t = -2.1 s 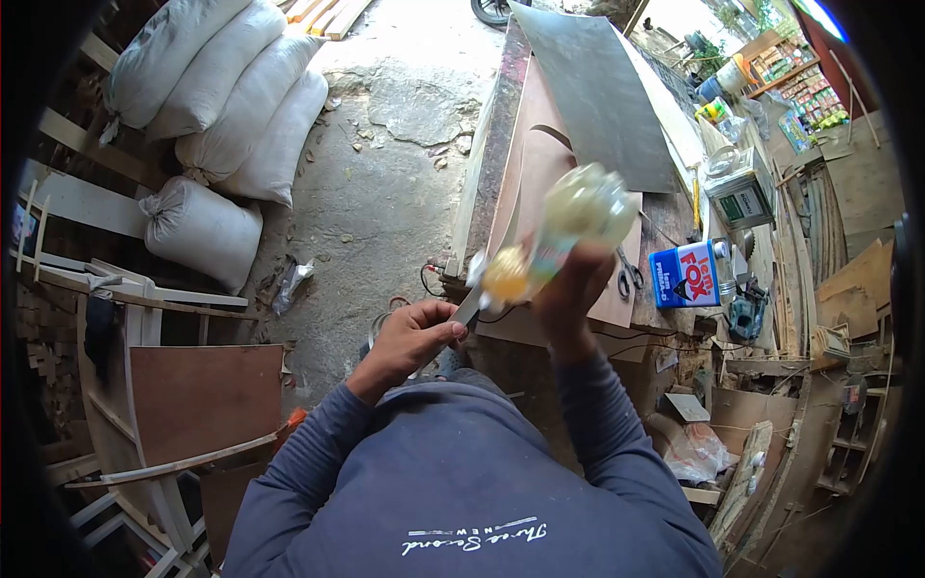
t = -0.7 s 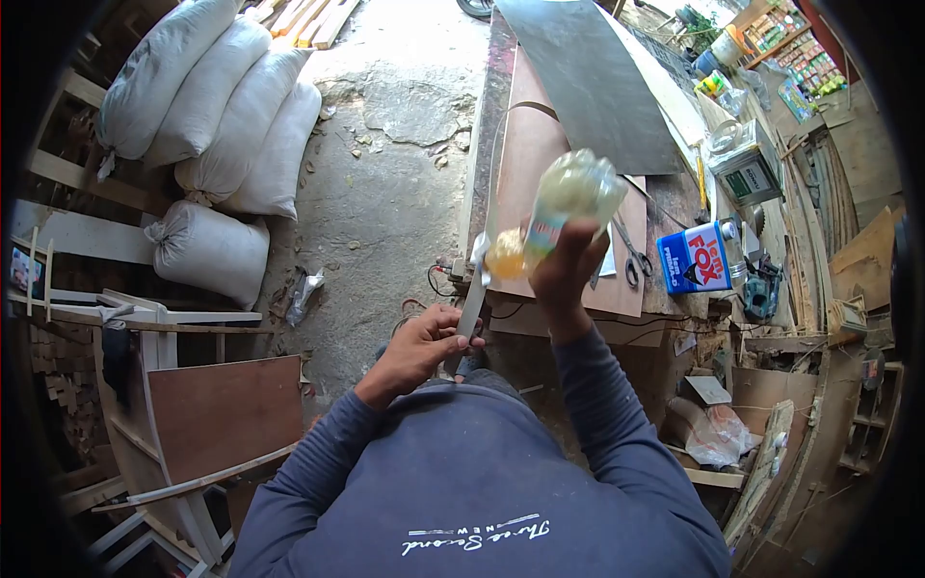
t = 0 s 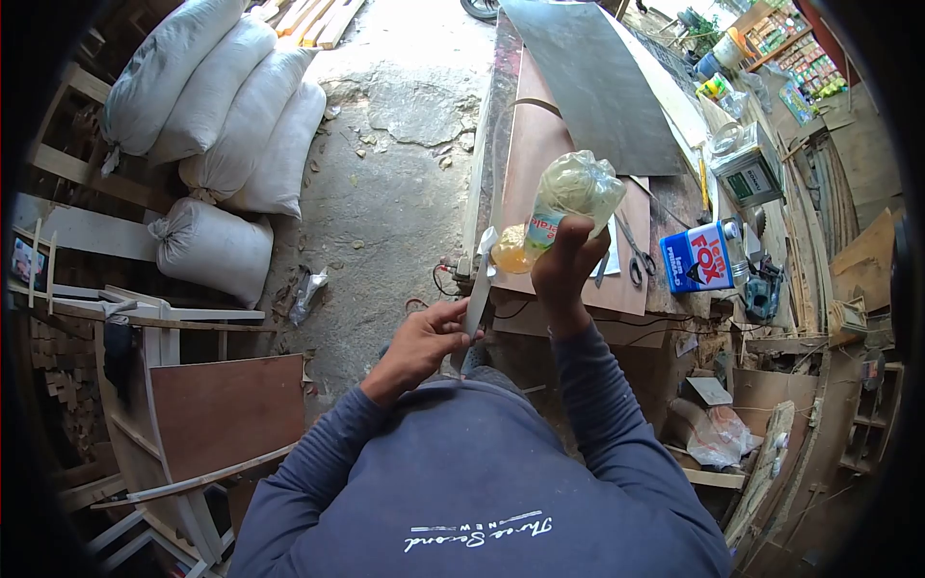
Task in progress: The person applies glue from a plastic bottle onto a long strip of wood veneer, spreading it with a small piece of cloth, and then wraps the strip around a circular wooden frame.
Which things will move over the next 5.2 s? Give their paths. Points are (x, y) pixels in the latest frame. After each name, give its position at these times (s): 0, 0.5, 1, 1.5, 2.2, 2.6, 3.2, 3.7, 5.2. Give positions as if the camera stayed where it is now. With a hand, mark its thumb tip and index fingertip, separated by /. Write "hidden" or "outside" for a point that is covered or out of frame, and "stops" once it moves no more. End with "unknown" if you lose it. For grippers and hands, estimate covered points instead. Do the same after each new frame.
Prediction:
clear plastic glue bottle with cloth tip: (561, 212) (558, 212) (541, 273) (575, 257) (579, 209) (569, 187) (535, 258) (549, 245) (566, 191)
long thin wood veneer strip: (478, 296) (483, 293) (493, 262) (496, 260) (493, 290) (495, 288) (485, 266) (482, 271) (492, 293)
left hand: (475, 337)/(479, 313) (476, 327)/(481, 310) (477, 334)/(481, 316) (484, 335)/(493, 323) (491, 334)/(492, 321) (488, 330)/(495, 314) (475, 320)/(485, 315) (476, 330)/(477, 320) (488, 328)/(495, 321)
right hand: (568, 228)/(551, 211) (556, 228)/(549, 207) (555, 281)/(549, 244) (599, 275)/(563, 242) (591, 216)/(574, 205) (579, 199)/(562, 182) (552, 254)/(532, 236) (561, 257)/(545, 220) (567, 194)/(556, 180)

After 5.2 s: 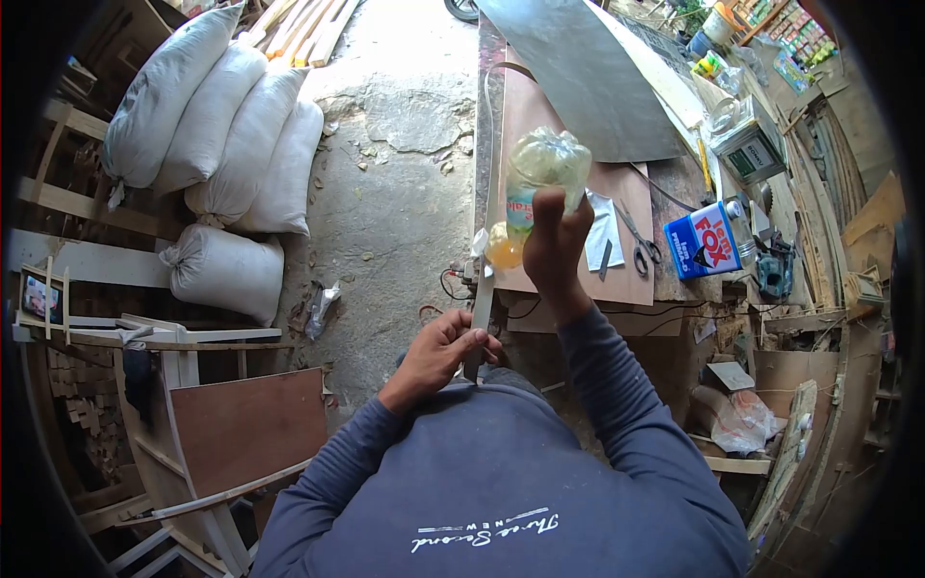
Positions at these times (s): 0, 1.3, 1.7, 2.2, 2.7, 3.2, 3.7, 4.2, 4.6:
clear plastic glue bottle with cloth tip: (536, 188) (507, 192) (504, 206) (476, 209) (462, 286) (478, 286) (486, 218) (471, 224) (495, 213)
long thin wood veneer strip: (483, 296) (464, 307) (462, 311) (462, 308) (447, 207) (450, 212) (470, 317) (465, 316) (465, 310)
left hand: (481, 331)/(489, 324) (456, 343)/(469, 340) (467, 354)/(469, 331) (462, 340)/(471, 336) (462, 351)/(462, 333) (471, 349)/(476, 338) (477, 359)/(483, 327) (471, 348)/(480, 330) (476, 356)/(473, 323)
right hand: (533, 191)/(529, 177) (515, 186)/(502, 178) (515, 208)/(498, 198) (466, 218)/(470, 195) (469, 294)/(461, 250) (477, 297)/(469, 255) (480, 220)/(481, 205) (466, 232)/(465, 215) (499, 218)/(488, 201)

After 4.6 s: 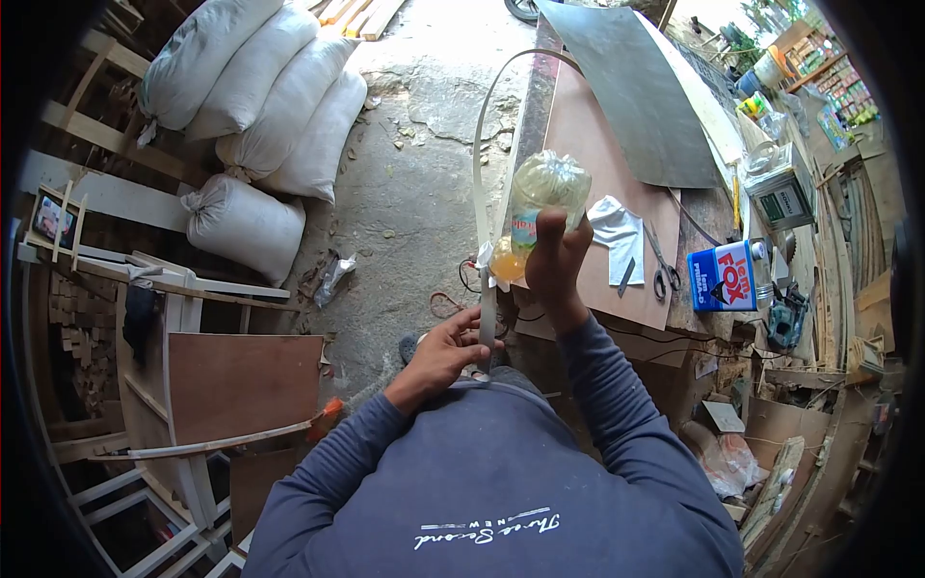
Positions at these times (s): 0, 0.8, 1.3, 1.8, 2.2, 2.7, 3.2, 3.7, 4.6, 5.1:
clear plastic glue bottle with cloth tip: (539, 207) (500, 211) (556, 165) (460, 211) (453, 212) (445, 277) (448, 265) (462, 219) (468, 269) (451, 261)
long thin wood veneer strip: (487, 299) (468, 303) (444, 273) (444, 308) (444, 307) (443, 208) (438, 196) (458, 315) (446, 263) (449, 185)
left hand: (490, 347)/(492, 314) (476, 344)/(479, 326) (446, 321)/(457, 325) (450, 336)/(457, 327) (444, 340)/(451, 332) (450, 350)/(456, 339) (455, 353)/(462, 340) (455, 353)/(464, 340) (450, 359)/(454, 345) (450, 359)/(461, 342)
right hand: (545, 211)/(532, 195) (496, 216)/(497, 199) (583, 154)/(550, 151) (460, 213)/(459, 194) (450, 210)/(451, 199) (445, 294)/(441, 246) (436, 283)/(443, 242) (459, 223)/(460, 209) (485, 279)/(464, 249) (438, 276)/(450, 236)

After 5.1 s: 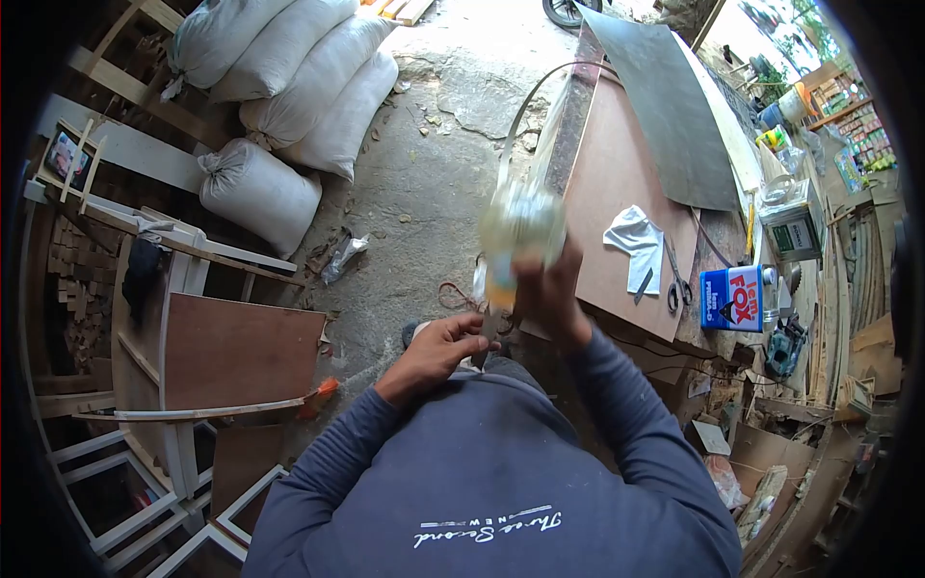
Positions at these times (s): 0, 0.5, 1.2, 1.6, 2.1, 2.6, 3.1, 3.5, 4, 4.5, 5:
clear plastic glue bottle with cloth tip: (517, 240) (583, 200) (571, 248) (579, 256) (590, 268) (618, 221) (596, 248) (591, 257) (567, 280) (554, 230) (654, 239)
long thin wood veneer strip: (503, 171) (509, 299) (518, 244) (515, 242) (541, 201) (538, 315) (528, 329) (535, 263) (534, 205) (504, 319) (509, 265)
left hand: (485, 342)/(495, 327) (498, 352)/(505, 331) (493, 352)/(502, 350) (503, 366)/(511, 335) (521, 353)/(527, 341) (527, 364)/(532, 337) (524, 358)/(527, 346) (517, 360)/(521, 341) (510, 356)/(516, 333) (500, 351)/(503, 341) (491, 336)/(495, 329)
right hand: (509, 251)/(514, 217) (600, 193)/(576, 201) (588, 254)/(560, 236) (592, 274)/(565, 239) (603, 290)/(579, 247) (640, 226)/(605, 216) (607, 255)/(585, 230) (616, 267)/(584, 237) (578, 289)/(561, 251) (554, 235)/(547, 221) (703, 247)/(654, 223)

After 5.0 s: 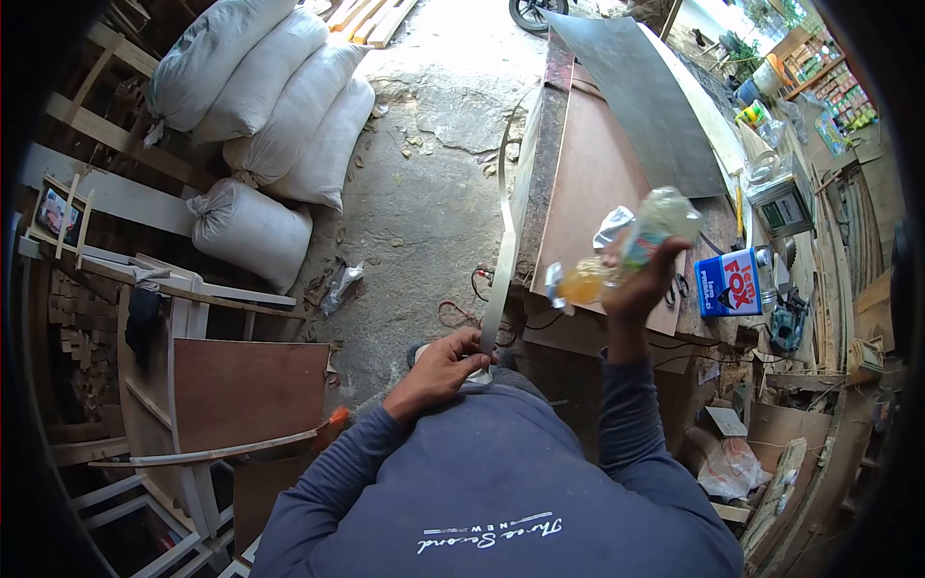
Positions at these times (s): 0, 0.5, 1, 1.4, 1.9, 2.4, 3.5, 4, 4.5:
clear plastic glue bottle with cloth tip: (639, 246) (542, 233) (562, 219) (557, 225) (568, 273) (578, 272) (614, 284) (618, 285) (612, 251)
long thin wood veneer strip: (500, 286) (501, 331) (504, 319) (507, 324) (514, 257) (522, 257) (551, 279) (543, 287) (524, 327)
left hand: (490, 358)/(493, 350) (496, 352)/(501, 342) (492, 369)/(500, 338) (494, 371)/(503, 337) (511, 362)/(511, 340) (505, 366)/(504, 339) (528, 361)/(534, 328) (521, 351)/(520, 325) (515, 364)/(516, 346)
right hand: (688, 249)/(638, 229) (566, 237)/(538, 223) (575, 209)/(556, 216) (565, 220)/(549, 214) (595, 280)/(560, 252) (607, 284)/(565, 255) (647, 306)/(602, 259) (658, 298)/(615, 261) (643, 252)/(601, 234)

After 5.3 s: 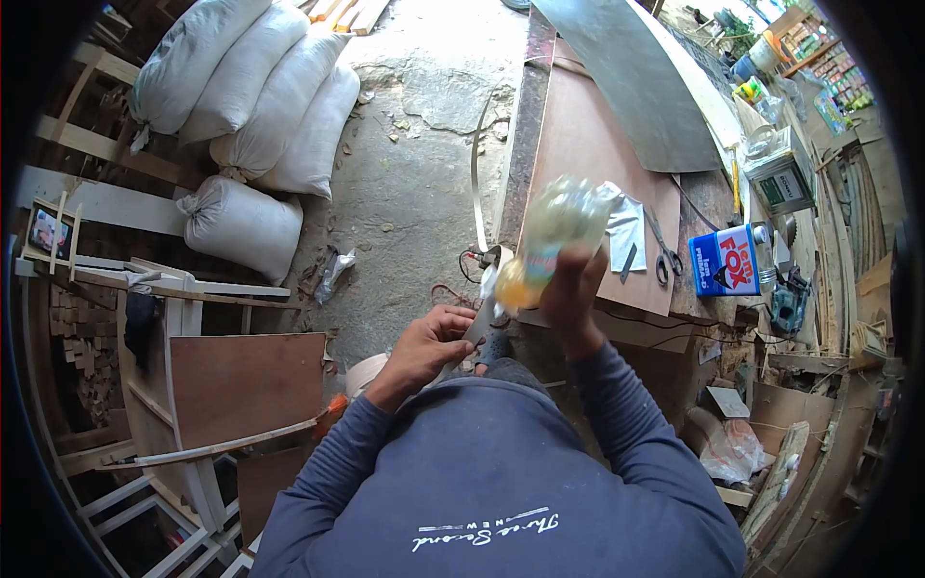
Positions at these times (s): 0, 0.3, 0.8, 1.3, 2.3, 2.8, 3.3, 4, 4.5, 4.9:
clear plastic glue bottle with cloth tip: (551, 240) (573, 223) (561, 238) (540, 220) (590, 199) (536, 223) (510, 245) (500, 281) (420, 394) (416, 424)
long thin wood veneer strip: (481, 321) (492, 312) (467, 311) (477, 322) (495, 310) (485, 338) (470, 362) (445, 390) (410, 438) (404, 453)
left hand: (474, 344)/(480, 321) (467, 354)/(478, 330) (444, 360)/(452, 348) (463, 369)/(467, 354) (481, 377)/(480, 358) (474, 398)/(473, 383) (451, 423)/(453, 406) (416, 451)/(419, 433) (404, 463)/(406, 444) (395, 475)/(388, 439)
right hand: (573, 253)/(544, 219) (598, 226)/(567, 220) (598, 233)/(558, 222) (558, 222)/(530, 215) (618, 185)/(585, 193) (562, 203)/(526, 208) (534, 220)/(502, 233) (523, 262)/(496, 271) (429, 410)/(419, 372) (415, 445)/(415, 394)

